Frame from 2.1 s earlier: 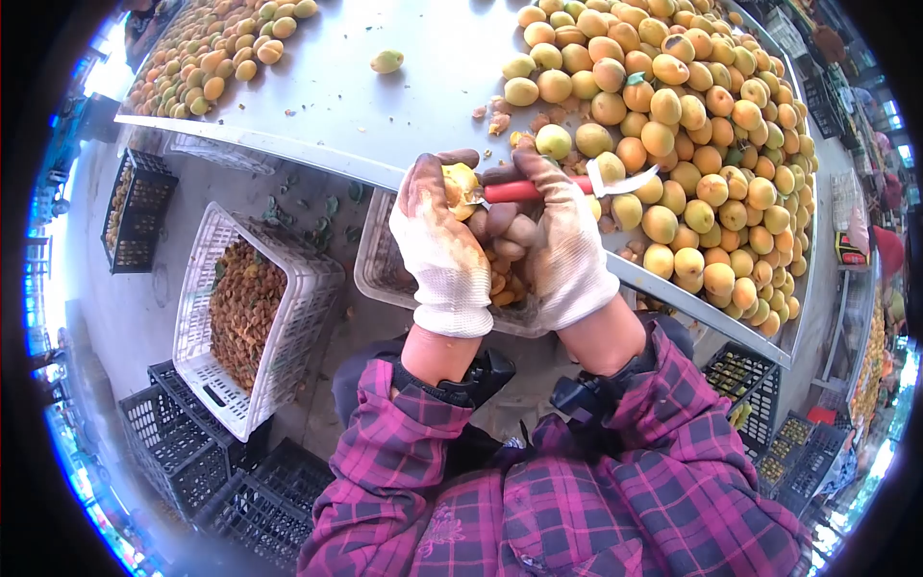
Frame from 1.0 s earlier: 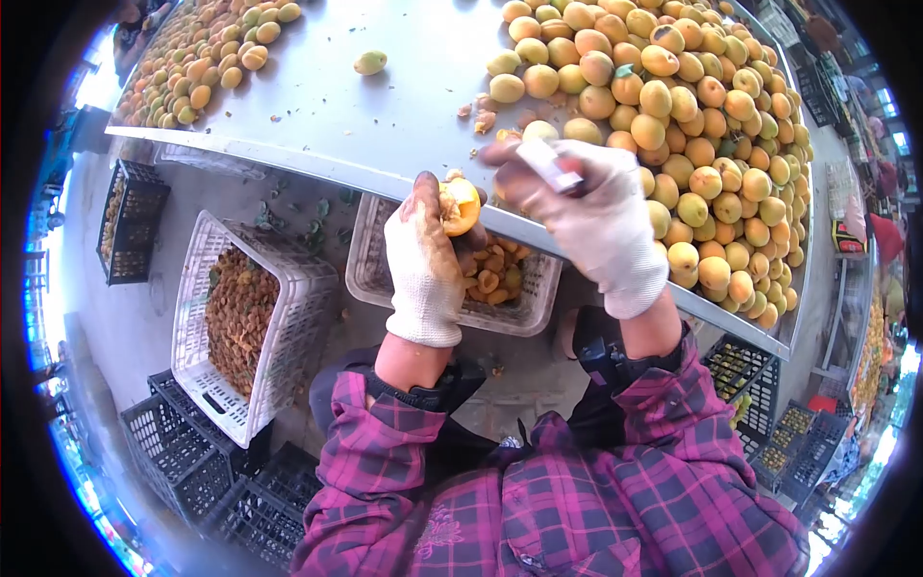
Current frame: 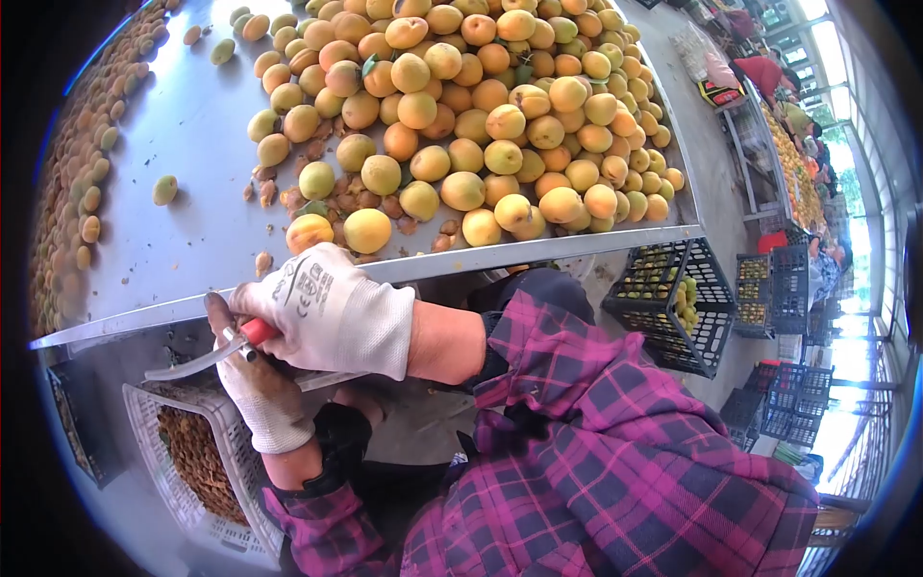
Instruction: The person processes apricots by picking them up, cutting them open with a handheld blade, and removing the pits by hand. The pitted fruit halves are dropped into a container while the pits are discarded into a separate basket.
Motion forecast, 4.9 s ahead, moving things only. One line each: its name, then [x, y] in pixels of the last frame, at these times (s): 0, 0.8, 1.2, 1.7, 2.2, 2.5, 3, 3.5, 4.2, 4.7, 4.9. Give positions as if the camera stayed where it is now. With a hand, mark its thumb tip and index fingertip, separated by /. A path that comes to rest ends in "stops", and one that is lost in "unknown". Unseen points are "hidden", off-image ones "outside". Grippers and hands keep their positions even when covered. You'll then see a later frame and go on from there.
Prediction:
red-handled curved pitting knife: [247, 336] [263, 290] [412, 123] [506, 172] [503, 178] [494, 175] [480, 137] [359, 206] [303, 263] [332, 275] [325, 277]
cut apricot half: hidden [282, 345] [292, 337] [251, 286] [262, 263] [250, 256] [278, 265] hidden hidden hidden hidden
apricot with a dark blemish: [513, 212] [513, 212] [513, 212] [513, 212] [510, 208] [491, 200] [429, 188] [310, 261] [240, 295] [233, 288] [232, 289]
left hand: [211, 308]/[238, 285] [240, 309]/[265, 292] [266, 309]/[278, 303] [214, 262]/[257, 249] [239, 243]/[259, 220] [251, 234]/[252, 216] [302, 270]/[311, 250] [319, 315]/[304, 268] [227, 324]/[227, 252] [207, 316]/[226, 245] [212, 314]/[223, 248]
right hand: [260, 338]/[257, 310] [269, 315]/[280, 279] [383, 144]/[406, 126] [491, 212]/[520, 188] [496, 218]/[517, 181] [480, 216]/[501, 177] [433, 206]/[429, 161] [326, 291]/[304, 232] [296, 281]/[310, 271] [334, 295]/[328, 270] [320, 301]/[330, 291]

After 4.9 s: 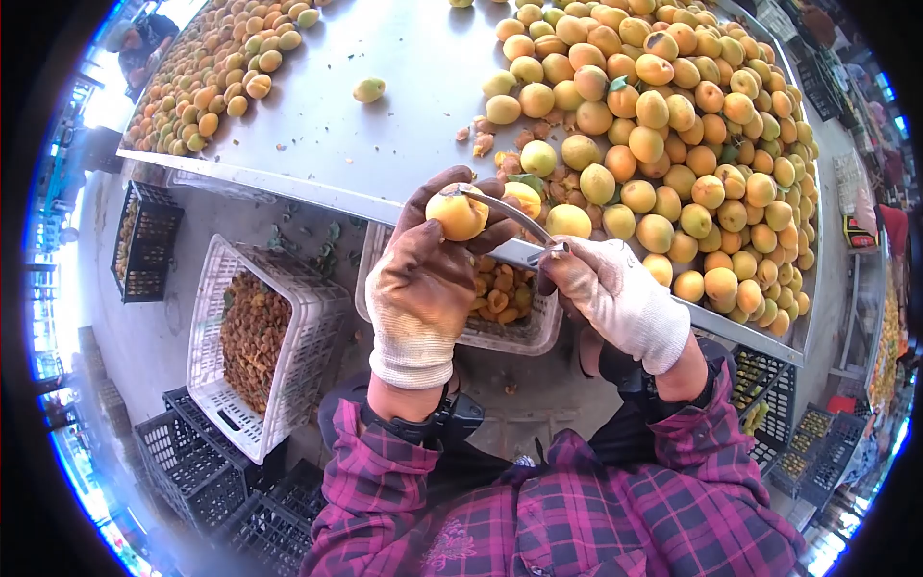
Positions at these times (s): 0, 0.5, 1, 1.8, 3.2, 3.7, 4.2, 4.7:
red-handled curved pitting knife: [552, 250] [512, 241] [504, 234] [500, 244] [498, 268] [557, 275] [510, 241] [560, 184]
apricot with a dark blemish: [457, 212] [462, 200] [472, 203] [470, 212] [477, 228] [419, 207] [478, 243] [522, 205]
left hand: [435, 223]/[462, 171] [432, 204]/[464, 187] [456, 196]/[480, 183] [446, 197]/[480, 198] [478, 217]/[500, 221] [405, 205]/[440, 189] [487, 246]/[504, 240] [478, 281]/[512, 244]
right hand: [548, 267]/[541, 262] [505, 253]/[493, 263] [498, 247]/[485, 251] [478, 261]/[496, 248] [489, 287]/[494, 322] [535, 296]/[537, 310] [507, 262]/[491, 217] [552, 188]/[531, 205]

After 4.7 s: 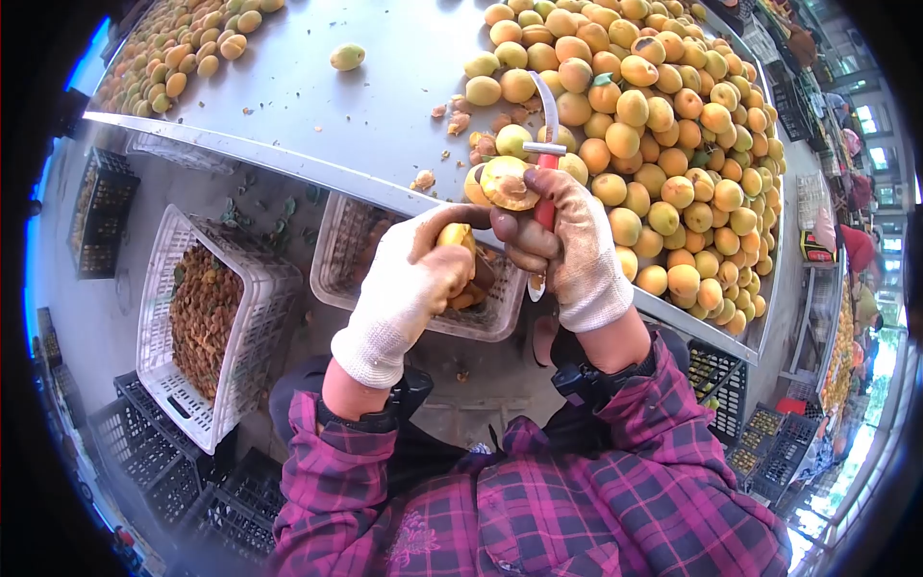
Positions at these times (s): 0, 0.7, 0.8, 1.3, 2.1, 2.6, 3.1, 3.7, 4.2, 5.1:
red-handled curved pitting knife: [547, 166] [692, 172] [694, 183] [659, 202] [615, 159] [596, 151] [492, 184] [701, 269] [602, 240] [509, 230]
apricot with a dark blemish: [506, 183] [482, 215] [497, 220] [504, 230] [483, 236] [489, 229] [470, 233] hidden hidden hidden
yellow-orange apricot: [684, 280] [684, 280] [684, 280] [684, 280] [684, 280] [684, 280] [684, 280] [684, 279] [561, 241] [433, 163]
left hand: [458, 258]/[491, 223] [475, 223]/[473, 193] [491, 231]/[492, 199] [512, 243]/[500, 203] [510, 258]/[494, 204] [502, 249]/[498, 192] [478, 241]/[473, 214] [507, 285]/[498, 255] [571, 264]/[575, 203] [436, 183]/[441, 121]
right hand: [538, 169]/[515, 185] [679, 132]/[634, 210] [683, 138]/[626, 215] [639, 152]/[582, 228] [589, 123]/[568, 200] [574, 126]/[578, 168] [509, 213]/[523, 188] [681, 278]/[702, 275] [577, 287]/[593, 200] [517, 242]/[504, 262]

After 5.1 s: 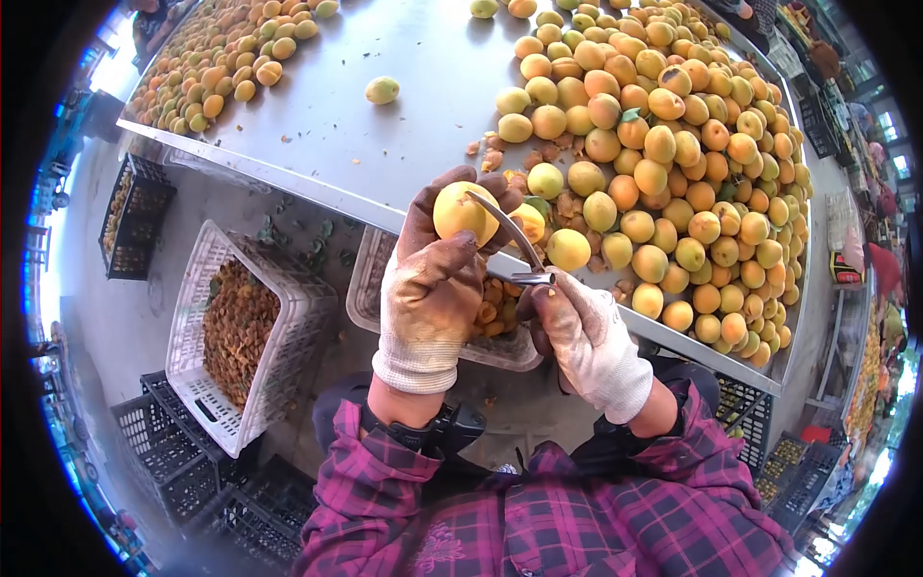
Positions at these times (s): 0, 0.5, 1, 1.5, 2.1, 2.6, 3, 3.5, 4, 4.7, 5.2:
red-handled curved pitting knife: [535, 277] [511, 274] [513, 268] [507, 268] [503, 258] [511, 267] [511, 263] [509, 275] [514, 294] [558, 251] [577, 224]
yellow-orange apricot: [464, 213] [481, 214] [493, 220] [480, 226] [471, 235] [484, 226] [482, 226] [478, 236] [458, 227] [520, 297] [533, 277]
left hand: [467, 236]/[472, 171] [467, 212]/[490, 182] [496, 235]/[495, 206] [503, 236]/[484, 202] [508, 242]/[479, 203] [505, 239]/[491, 215] [514, 234]/[498, 218] [463, 220]/[485, 236] [429, 212]/[469, 227] [545, 320]/[518, 300] [474, 288]/[480, 284]
right hand: [541, 290]/[530, 305] [501, 293]/[491, 282] [503, 283]/[502, 277] [503, 286]/[499, 272] [497, 291]/[496, 272] [498, 279]/[502, 255] [500, 280]/[510, 261] [494, 295]/[503, 285] [509, 310]/[499, 328] [534, 293]/[520, 270] [559, 253]/[541, 248]

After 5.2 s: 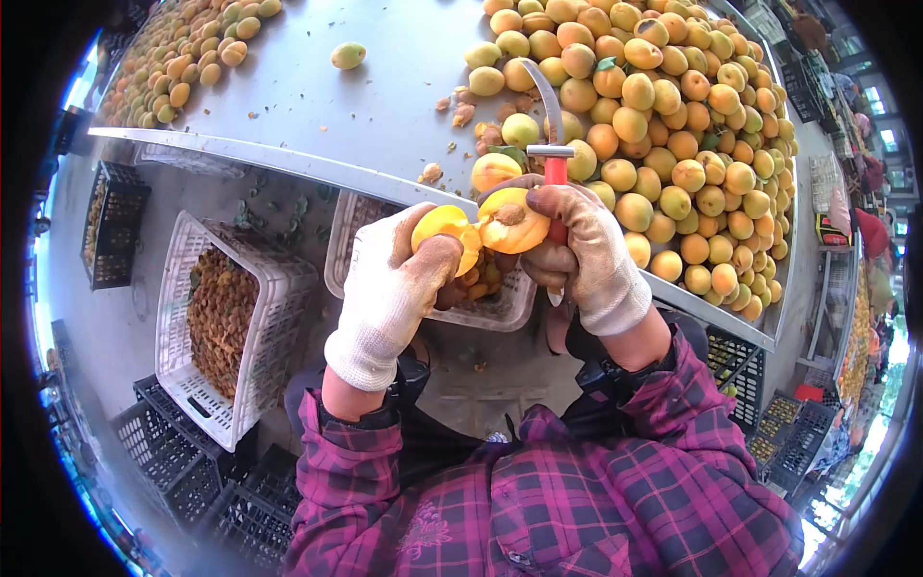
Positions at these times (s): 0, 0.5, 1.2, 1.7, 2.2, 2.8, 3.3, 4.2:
red-handled curved pitting knife: [555, 164] [566, 158] [527, 174] [654, 183] [619, 220] [582, 240] [620, 182] [615, 171]
yellow-orange apricot: [512, 221] [530, 198] [474, 203] [473, 206] [458, 202] [462, 205] [465, 210] [487, 223]
left hand: [449, 236]/[456, 234] [415, 255]/[432, 263] [469, 218]/[463, 178] [462, 214]/[463, 182] [460, 210]/[448, 183] [466, 215]/[454, 188] [464, 207]/[457, 185] [514, 247]/[499, 188]
right hand: [538, 195]/[518, 192] [550, 174]/[513, 195] [507, 203]/[475, 175] [638, 170]/[551, 142] [531, 183]/[516, 179] [501, 205]/[502, 195] [556, 161]/[523, 176] [553, 160]/[531, 174]

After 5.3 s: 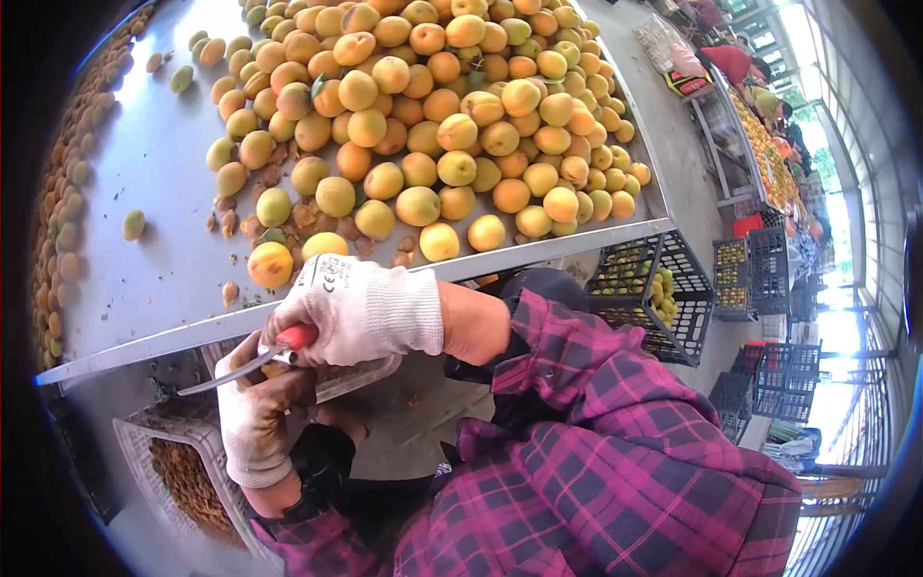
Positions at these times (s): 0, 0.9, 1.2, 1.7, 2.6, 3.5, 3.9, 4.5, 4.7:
red-handled curved pitting knife: [288, 343] [589, 154] [581, 193] [705, 309] [240, 305] [253, 334] [259, 325] [255, 314] [260, 333]
yellow-orange apricot: hidden hidden hidden [627, 373] [161, 315] [176, 319] [207, 304] [205, 310] [201, 338]
left hand: [305, 377]/[298, 339] [334, 359]/[313, 332] [322, 345]/[301, 334] [491, 505]/[400, 434] [178, 357]/[141, 265] [170, 336]/[170, 279] [188, 316]/[217, 281] [193, 311]/[214, 293] [208, 327]/[223, 328]
right hand: [298, 353]/[289, 344] [558, 159]/[587, 151] [558, 203]/[578, 188] [623, 401]/[635, 311] [243, 328]/[247, 295] [251, 360]/[255, 346] [252, 351]/[259, 336] [257, 335]/[248, 307] [260, 362]/[252, 333]

